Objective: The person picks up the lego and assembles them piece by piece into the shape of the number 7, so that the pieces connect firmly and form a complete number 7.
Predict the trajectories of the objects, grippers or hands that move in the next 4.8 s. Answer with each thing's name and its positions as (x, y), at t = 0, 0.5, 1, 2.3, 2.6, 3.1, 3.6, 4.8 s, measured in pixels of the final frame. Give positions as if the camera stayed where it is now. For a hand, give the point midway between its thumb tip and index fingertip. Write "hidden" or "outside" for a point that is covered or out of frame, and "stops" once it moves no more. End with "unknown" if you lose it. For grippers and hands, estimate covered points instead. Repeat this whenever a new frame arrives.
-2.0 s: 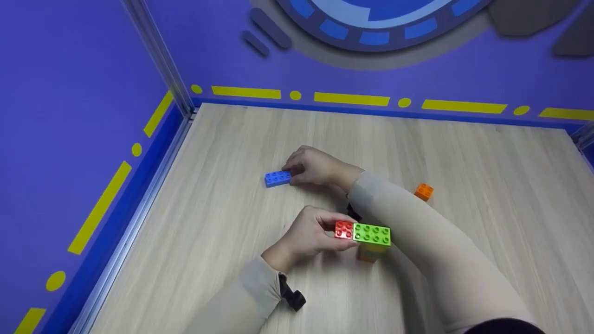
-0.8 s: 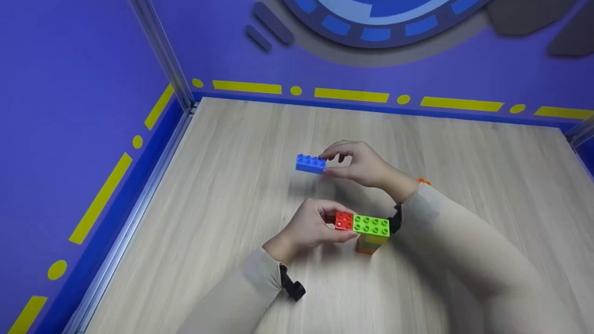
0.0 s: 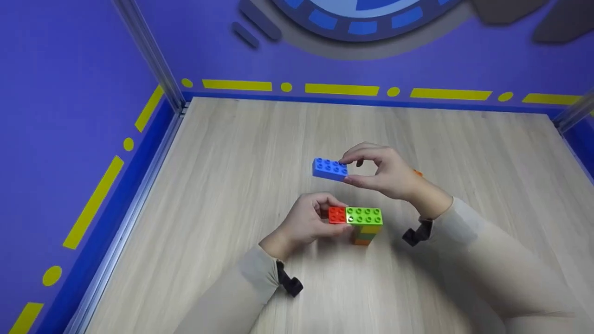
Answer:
long blue lego brick: (329, 169) (342, 178) (349, 186) (349, 207) (349, 209) (350, 210) (349, 211) (346, 213)
right hand: (346, 176) (358, 186) (367, 193) (366, 215) (367, 216) (363, 216) (362, 219) (357, 220)

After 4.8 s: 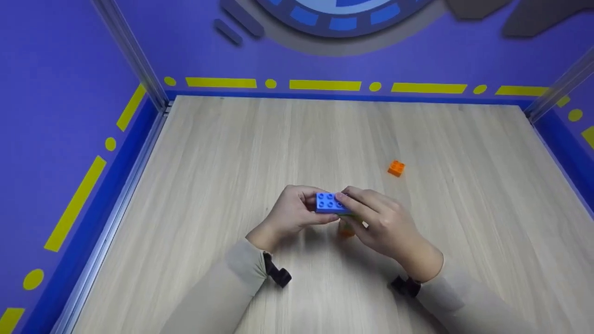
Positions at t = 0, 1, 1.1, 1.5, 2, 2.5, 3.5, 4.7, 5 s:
right hand: (342, 209) (342, 209) (342, 209) (342, 209) (343, 209) (398, 162) (402, 174) (407, 166) (405, 164)

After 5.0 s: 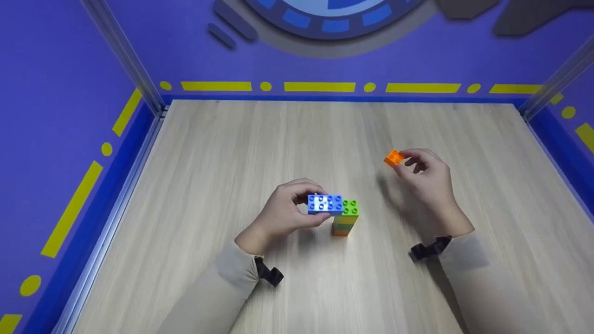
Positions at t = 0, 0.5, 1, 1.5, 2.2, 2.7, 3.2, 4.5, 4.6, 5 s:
small orange lego brick: (394, 159) (384, 165) (370, 182) (358, 198) (354, 202) stops
green, yellow and orange lego stack: (344, 219) (344, 219) (344, 219) (344, 219) (344, 219) (344, 223) (344, 226) (347, 235) (349, 235) (353, 231)
right hand: (400, 164) (392, 172) (379, 188) (365, 204) (357, 207) stops

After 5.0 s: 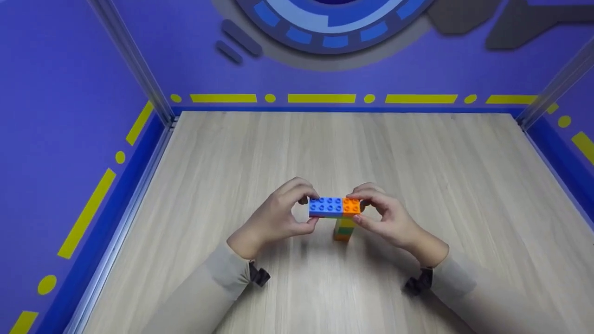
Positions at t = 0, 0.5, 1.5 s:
long blue lego brick: (326, 207) (325, 192) (325, 163)
small orange lego brick: (351, 207) (349, 191) (345, 162)
green, yellow and orange lego stack: (344, 228) (344, 220) (345, 192)
small red lego brick: hidden (317, 203) (318, 170)
left hand: (320, 213) (318, 200) (319, 169)
right hand: (353, 211) (358, 200) (354, 168)

